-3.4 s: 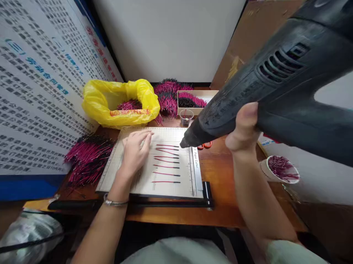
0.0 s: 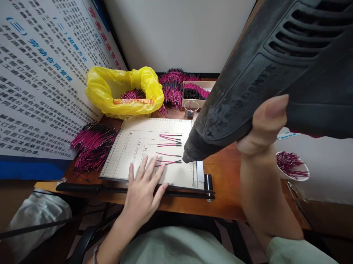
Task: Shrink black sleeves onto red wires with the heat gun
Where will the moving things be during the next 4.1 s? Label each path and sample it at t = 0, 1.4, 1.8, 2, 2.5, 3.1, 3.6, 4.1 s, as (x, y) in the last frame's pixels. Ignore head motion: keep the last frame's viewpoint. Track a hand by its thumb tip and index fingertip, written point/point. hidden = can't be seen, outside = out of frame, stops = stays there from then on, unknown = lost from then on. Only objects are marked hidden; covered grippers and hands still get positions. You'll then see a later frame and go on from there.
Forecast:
black heat gun: (290, 70) (291, 66) (295, 62) (298, 64) (305, 60) (297, 65) (286, 69) (280, 72)
left hand: (160, 181)/(165, 164) (159, 157)/(150, 139) (158, 151)/(149, 134) (157, 150)/(150, 134) (164, 158)/(167, 145) (167, 155)/(165, 139) (164, 143)/(162, 129) (158, 150)/(159, 136)
right hand: (269, 102)/(284, 6) (273, 95)/(261, 24) (276, 93)/(257, 36) (271, 92)/(260, 31) (267, 87)/(258, 38) (248, 91)/(247, 54) (241, 87)/(226, 75) (246, 81)/(240, 72)

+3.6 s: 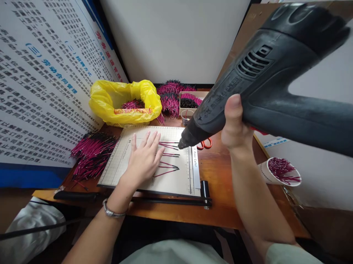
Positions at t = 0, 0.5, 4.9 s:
black heat gun: (260, 84) (258, 86) (239, 125)
left hand: (162, 149)/(161, 136) (157, 156)/(158, 143) (165, 159)/(165, 159)
right hand: (226, 98)/(215, 88) (231, 93)/(227, 86) unknown

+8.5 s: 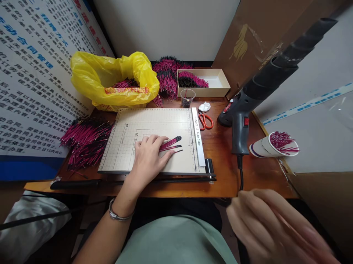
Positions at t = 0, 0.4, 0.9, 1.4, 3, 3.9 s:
bunch of red wires with black sleeves: (169, 144) (169, 145) (169, 145) (171, 144) (173, 142) (124, 68)
left hand: (172, 149)/(168, 141) (168, 146)/(167, 142) (171, 146)/(169, 140) (171, 142)/(171, 138) (163, 142)/(169, 146) (124, 82)/(117, 78)
right hand: (293, 226)/(263, 224) (230, 169)/(224, 175) (225, 162)/(222, 176) (229, 165)/(222, 176) (229, 167)/(218, 174) (229, 173)/(218, 181)

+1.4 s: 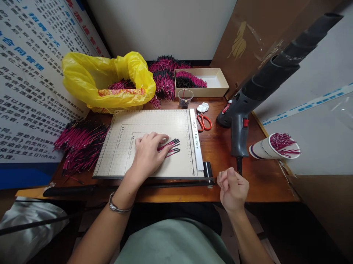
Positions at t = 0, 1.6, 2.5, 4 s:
bunch of red wires with black sleeves: (168, 147) (170, 145) (118, 69) hidden
left hand: (169, 145)/(168, 141) (159, 146)/(166, 149) (119, 84)/(112, 79) (75, 134)/(73, 135)
right hand: (228, 169)/(220, 180) (228, 171)/(217, 177) (228, 178)/(217, 185) (222, 175)/(216, 186)

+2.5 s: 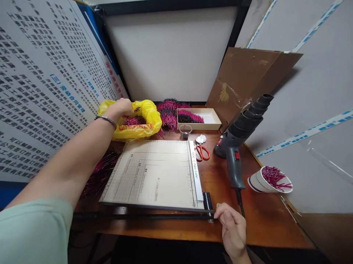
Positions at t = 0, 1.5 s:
left hand: (133, 120)/(129, 117) (91, 159)/(88, 160)
right hand: (224, 210)/(216, 219) (217, 206)/(215, 219)

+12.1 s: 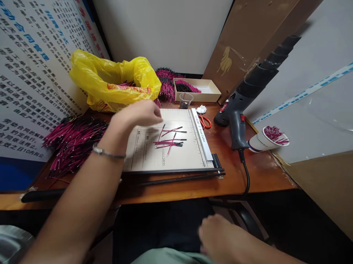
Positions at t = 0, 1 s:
left hand: (159, 120)/(159, 124) (168, 116)/(165, 124)
right hand: (187, 248)/(188, 229) (181, 127)/(180, 131)

